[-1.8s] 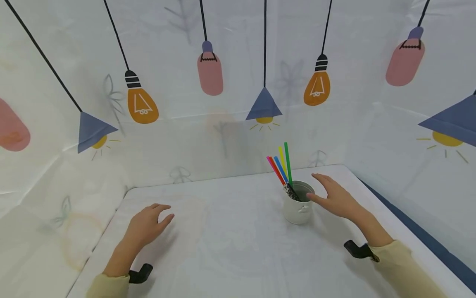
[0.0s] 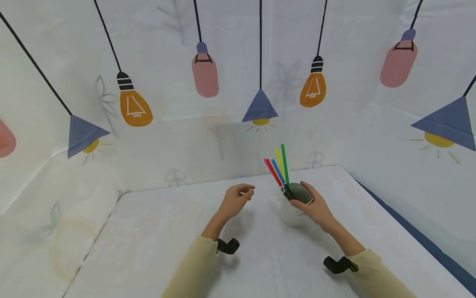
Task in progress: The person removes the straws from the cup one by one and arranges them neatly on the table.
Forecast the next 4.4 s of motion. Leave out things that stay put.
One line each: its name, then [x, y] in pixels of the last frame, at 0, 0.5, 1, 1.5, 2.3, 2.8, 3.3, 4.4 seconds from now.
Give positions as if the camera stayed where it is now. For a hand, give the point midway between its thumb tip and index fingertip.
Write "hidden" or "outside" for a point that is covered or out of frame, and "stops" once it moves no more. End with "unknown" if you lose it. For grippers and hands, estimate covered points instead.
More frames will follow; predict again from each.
pink straw: [273, 172] [273, 172] [277, 174] [268, 161] [245, 127] [246, 154] [250, 180] [259, 202]
left hand: [255, 191] [269, 176] [280, 178] [266, 153] [239, 112] [246, 137] [249, 166] [257, 190]

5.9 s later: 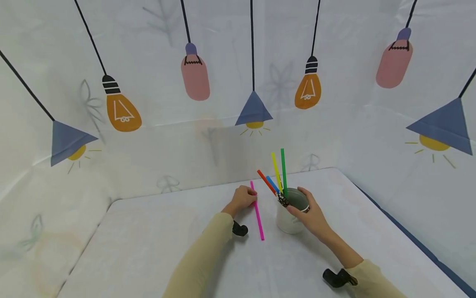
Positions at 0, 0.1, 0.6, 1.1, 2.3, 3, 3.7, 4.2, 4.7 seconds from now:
orange-red straw: [269, 185] [269, 185] [269, 185] [269, 185] [272, 183] [266, 183] [244, 167] [237, 177] [238, 192]
left hand: [258, 199] [258, 199] [257, 197] [253, 196] [276, 187] [262, 178] [233, 154] [231, 157] [236, 172]

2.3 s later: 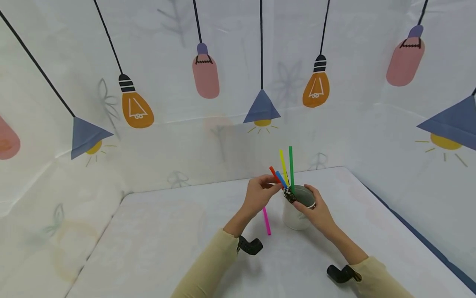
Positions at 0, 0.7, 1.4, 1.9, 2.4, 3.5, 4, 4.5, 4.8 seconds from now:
orange-red straw: [279, 180] [273, 179] [252, 163] [245, 173] [246, 187] [252, 201] [252, 204] stops
left hand: [283, 184] [269, 174] [241, 151] [239, 154] [244, 169] [250, 186] [251, 190] stops

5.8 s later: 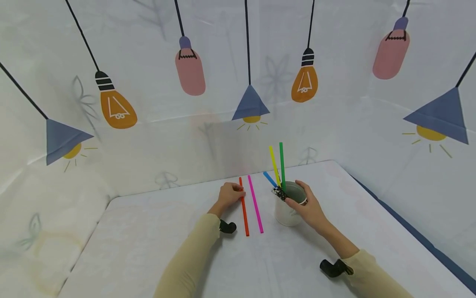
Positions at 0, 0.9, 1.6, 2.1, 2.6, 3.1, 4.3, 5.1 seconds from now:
blue straw: [272, 181] [272, 181] [272, 181] [272, 181] [274, 183] [270, 183] [240, 171] [228, 191]
left hand: [244, 193] [244, 193] [247, 185] [266, 177] [276, 185] [270, 182] [226, 156] [222, 163]

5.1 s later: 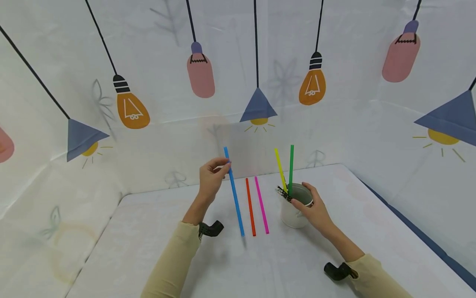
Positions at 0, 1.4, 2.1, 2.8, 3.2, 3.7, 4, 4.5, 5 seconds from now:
blue straw: [234, 191] [238, 205] [239, 206] stops
left hand: [229, 163] [237, 181] [239, 184] [240, 188] [241, 189] [240, 190] [240, 190] [240, 190] [241, 186]

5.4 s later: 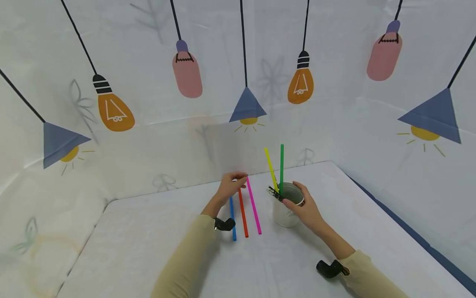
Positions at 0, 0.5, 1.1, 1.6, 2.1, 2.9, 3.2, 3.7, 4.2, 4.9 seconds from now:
yellow straw: [272, 171] [272, 171] [276, 172] [269, 172] [262, 166] [248, 155] [235, 155] [218, 176] [217, 195] [220, 208]
left hand: [248, 179] [267, 174] [280, 178] [273, 174] [261, 164] [245, 152] [232, 150] [217, 166] [215, 185] [220, 197]

